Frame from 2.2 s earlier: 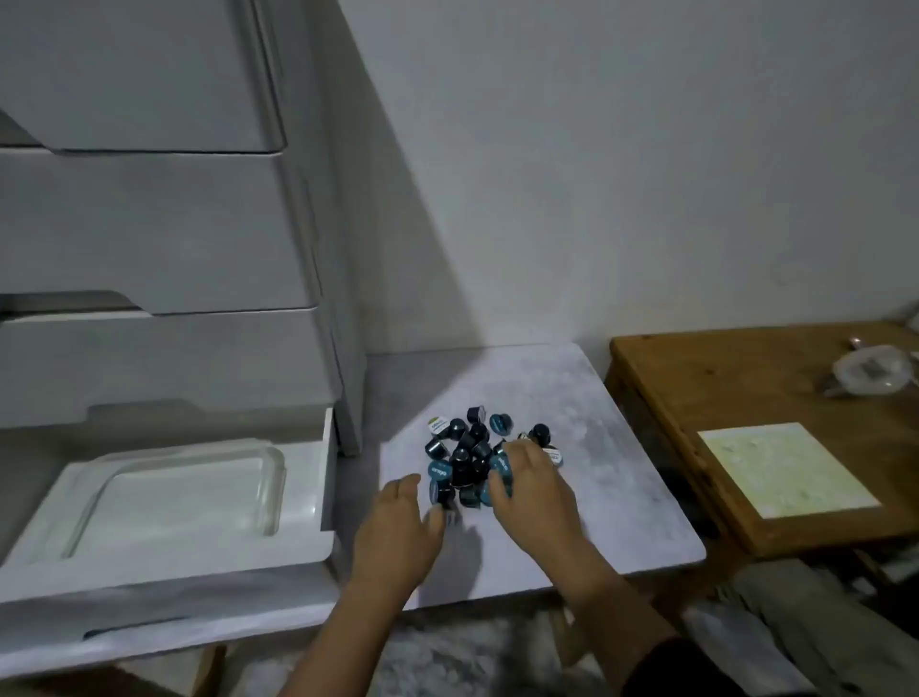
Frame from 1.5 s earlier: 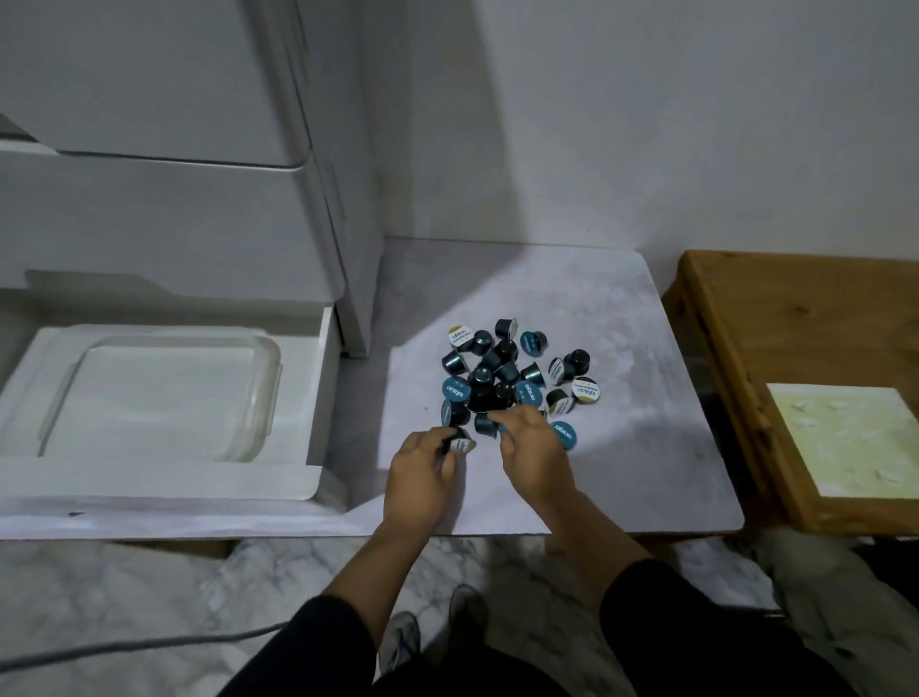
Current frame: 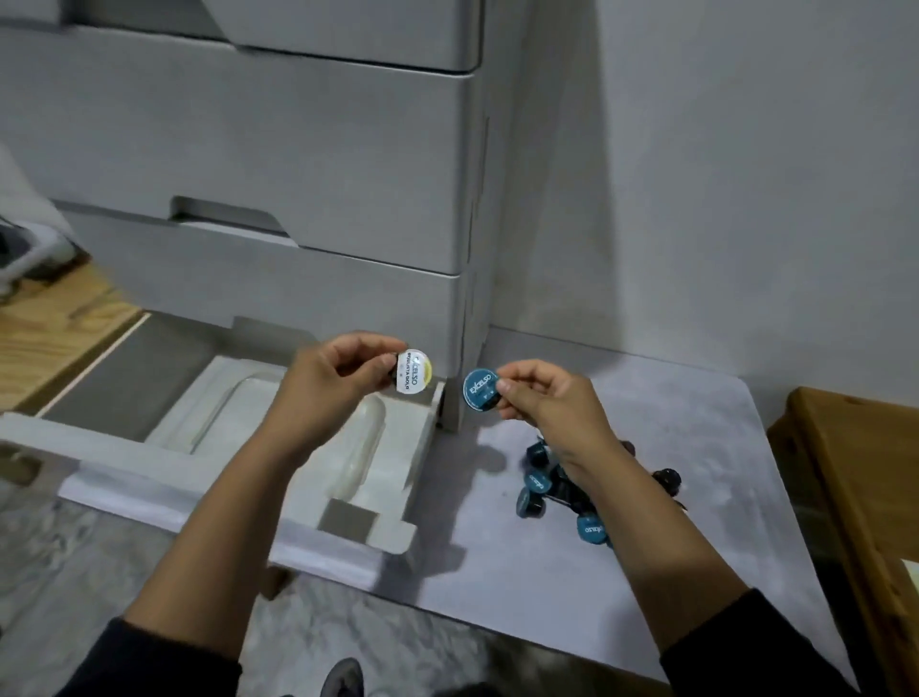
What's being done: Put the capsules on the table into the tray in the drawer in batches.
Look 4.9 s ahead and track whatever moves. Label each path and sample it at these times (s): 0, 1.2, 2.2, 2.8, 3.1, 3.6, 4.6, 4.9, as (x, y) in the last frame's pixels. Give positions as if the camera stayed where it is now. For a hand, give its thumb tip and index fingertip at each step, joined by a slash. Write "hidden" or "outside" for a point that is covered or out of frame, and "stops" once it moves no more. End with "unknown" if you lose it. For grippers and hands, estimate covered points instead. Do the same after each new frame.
white-lidded coffee capsule: (414, 371) (189, 447) stops
teal coffee capsule: (481, 388) (217, 448) stops
teal coffee capsule: (530, 503) (530, 503) (530, 503) (530, 503) (530, 503) (530, 503) (544, 516) (553, 499)
teal coffee capsule: hidden (585, 522) (585, 522) (585, 522) (585, 522) (585, 522) (574, 521) (584, 499)
left hand: (392, 357)/(406, 348) (188, 415)/(203, 429) (196, 410)/(211, 408) (187, 373)/(203, 347) (309, 403)/(322, 372) (519, 511)/(527, 494) (527, 505)/(543, 504) (534, 487)/(550, 480)
right hand: (498, 387)/(495, 379) (237, 442)/(227, 439) (214, 423)/(205, 434) (224, 395)/(245, 385) (365, 418)/(376, 426) (574, 539)/(594, 512) (591, 525)/(582, 514) (603, 502)/(593, 490)

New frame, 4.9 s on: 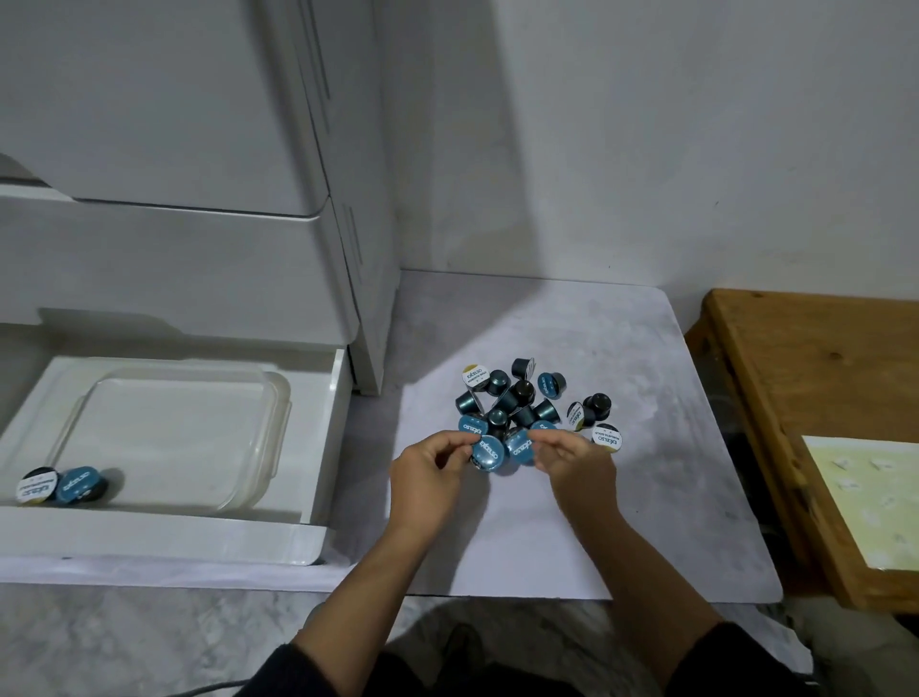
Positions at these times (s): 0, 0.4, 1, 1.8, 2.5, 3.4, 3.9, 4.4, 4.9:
teal coffee capsule: (488, 453) (382, 376) (112, 432) (122, 486) stops
teal coffee capsule: (521, 446) (439, 369) (163, 432) (160, 484) stops
teal coffee capsule: (472, 425) (472, 425) (472, 425) (472, 425) (472, 425) (472, 425) (472, 426) (472, 427) (472, 382)
teal coffee capsule: hidden hidden (489, 437) (489, 437) (489, 437) (496, 438) (499, 439) (487, 445) (503, 385)
left hand: (466, 446)/(481, 437) (356, 364)/(369, 350) (90, 412)/(108, 411) (110, 460)/(124, 464) (98, 414)/(119, 402) (351, 421)/(360, 385) (459, 435)/(463, 419) (458, 428)/(467, 416) (451, 376)/(467, 363)
right hand: (540, 446)/(529, 435) (465, 362)/(449, 352) (171, 413)/(153, 414) (172, 464)/(161, 460) (143, 415)/(169, 400) (387, 432)/(413, 400) (496, 461)/(494, 440) (498, 441)/(488, 431) (523, 382)/(516, 370)

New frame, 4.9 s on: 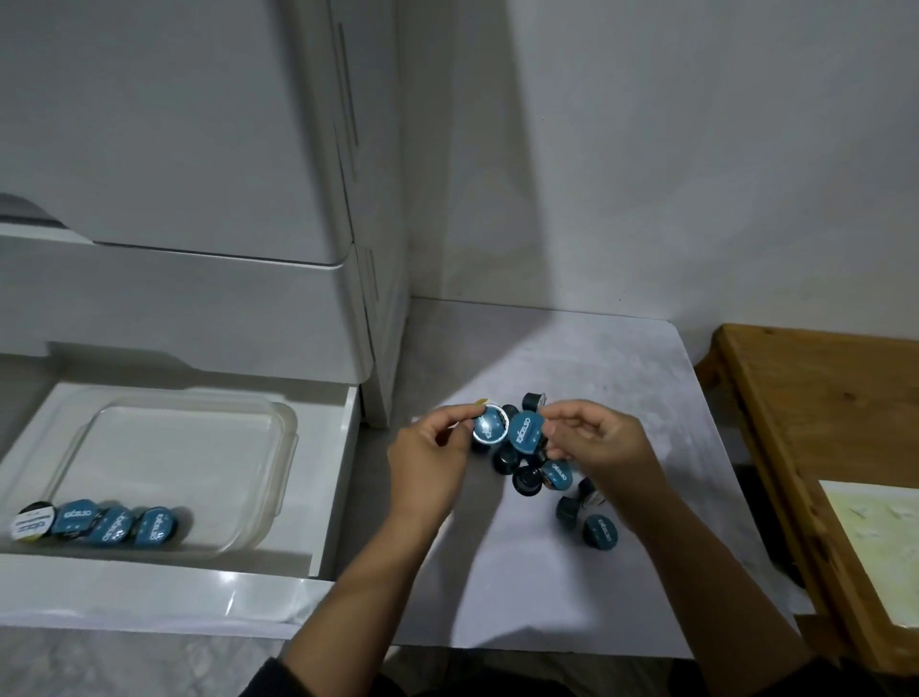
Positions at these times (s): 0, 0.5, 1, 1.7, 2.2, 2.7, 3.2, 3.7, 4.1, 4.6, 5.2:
teal coffee capsule: (490, 424) (250, 418) (193, 500) (198, 527) stops
teal coffee capsule: (526, 431) (290, 427) (210, 495) (222, 526) stops
teal coffee capsule: (569, 510) (569, 510) (569, 510) (569, 510) (569, 510) (569, 510) (569, 510) (569, 510) (576, 511) (563, 500) (325, 429)
teal coffee capsule: (600, 532) (600, 532) (600, 532) (600, 532) (600, 532) (600, 532) (600, 532) (601, 531) (595, 528) (598, 518) (388, 426)
left hand: (471, 420)/(489, 408) (226, 400)/(242, 400) (170, 477)/(192, 481) (174, 499)/(190, 508) (181, 469)/(200, 465) (155, 463)/(152, 393) (404, 508)/(411, 460) (588, 526)/(585, 494) (571, 512)/(581, 494) (550, 494)/(562, 482) (309, 409)/(324, 403)
right hand: (546, 429)/(539, 417) (311, 412)/(288, 406) (213, 471)/(199, 472) (220, 494)/(208, 502) (194, 479)/(210, 469) (163, 467)/(212, 438) (466, 510)/(481, 473) (617, 539)/(617, 526) (611, 537)/(593, 516) (627, 525)/(608, 512) (409, 412)/(385, 410)

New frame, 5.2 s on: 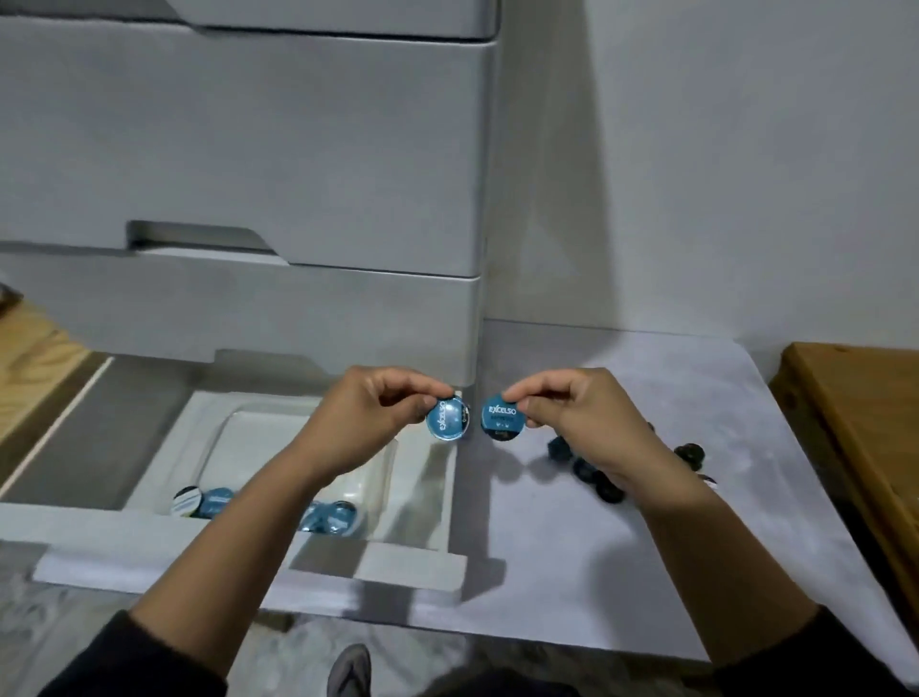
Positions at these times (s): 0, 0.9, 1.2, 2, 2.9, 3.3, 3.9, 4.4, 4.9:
teal coffee capsule: (448, 418) (230, 470) (229, 472) (208, 476) (196, 475) stops
teal coffee capsule: (501, 417) (254, 461) (254, 469) (232, 473) (227, 479) stops
left hand: (436, 401)/(453, 394) (219, 451)/(234, 454) (214, 446)/(231, 452) (203, 453)/(216, 452) (173, 442)/(192, 432) (168, 426)/(180, 388) (399, 445)/(396, 394) (575, 475)/(578, 457) (570, 451)/(569, 454)
right hand: (520, 404)/(506, 399) (270, 455)/(250, 449) (271, 465)/(252, 457) (251, 468)/(234, 461) (229, 440)/(243, 429) (201, 445)/(229, 423) (431, 453)/(448, 422) (618, 522)/(620, 493) (607, 515)/(605, 501)

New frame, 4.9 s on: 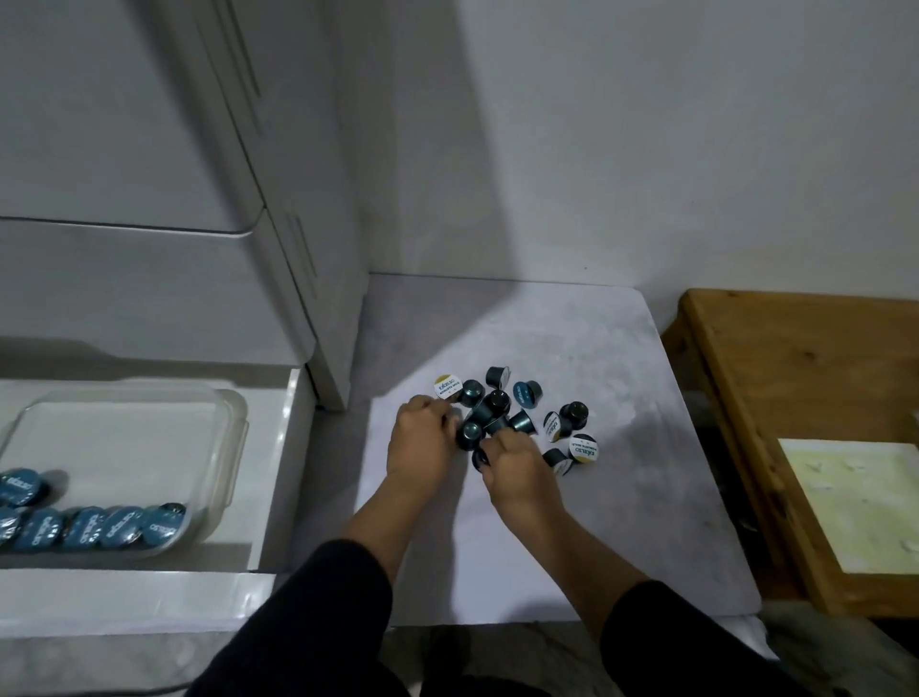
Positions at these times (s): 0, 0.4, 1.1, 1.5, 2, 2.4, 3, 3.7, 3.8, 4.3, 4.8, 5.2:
white-lidded coffee capsule: (449, 415) (437, 428) (443, 446) (447, 423) (257, 416) (39, 459) (59, 488) stops
teal coffee capsule: (484, 458) (481, 463) (477, 455) (481, 423) (307, 404) (84, 456) (108, 485) stops
left hand: (450, 422)/(452, 423) (419, 434)/(433, 426) (425, 447)/(437, 437) (425, 421)/(442, 408) (228, 394)/(256, 388) (23, 436)/(38, 438) (46, 466)/(65, 472) (36, 435)/(69, 430) (27, 427)/(67, 410) (3, 446)/outside (261, 413)/(275, 376) (445, 441)/(450, 426)
right hand: (490, 484)/(487, 470) (480, 461)/(480, 444) (477, 457)/(470, 438) (491, 418)/(480, 401) (331, 391)/(303, 389) (102, 432)/(64, 438) (122, 466)/(106, 467) (83, 451)/(107, 430) (70, 438)/(103, 411) (39, 445)/(93, 423) (321, 426)/(336, 412) (501, 434)/(502, 426)

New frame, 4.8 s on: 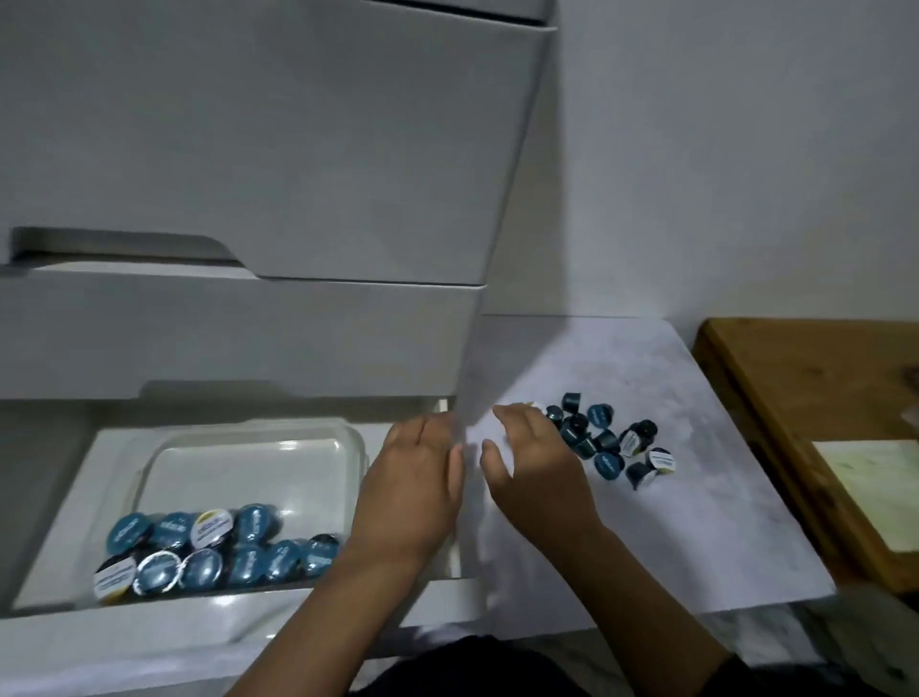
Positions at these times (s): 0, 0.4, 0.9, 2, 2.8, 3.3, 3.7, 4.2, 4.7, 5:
teal coffee capsule: (560, 455) (560, 455) (559, 451) (542, 469) (514, 407) (310, 477) (289, 503) (289, 526) (291, 524) hidden
teal coffee capsule: (606, 441) (600, 444) (592, 446) (586, 462) (564, 405) (338, 474) (318, 496) (313, 515) stops
left hand: (461, 435)/(455, 403) (577, 457)/(572, 444) (574, 456)/(567, 447) (539, 460)/(540, 452) (497, 403)/(514, 391) (294, 462)/(307, 463) (275, 485)/(289, 489) (279, 502)/(297, 504) (284, 474)/(296, 467) (282, 467)/(282, 441)
right hand: (491, 446)/(493, 435) (605, 450)/(602, 444) (592, 446)/(582, 438) (592, 454)/(580, 450) (569, 393)/(562, 387) (355, 455)/(337, 453) (335, 473)/(316, 479) (339, 483)/(317, 501) (309, 493)/(313, 478) (311, 476)/(324, 449)

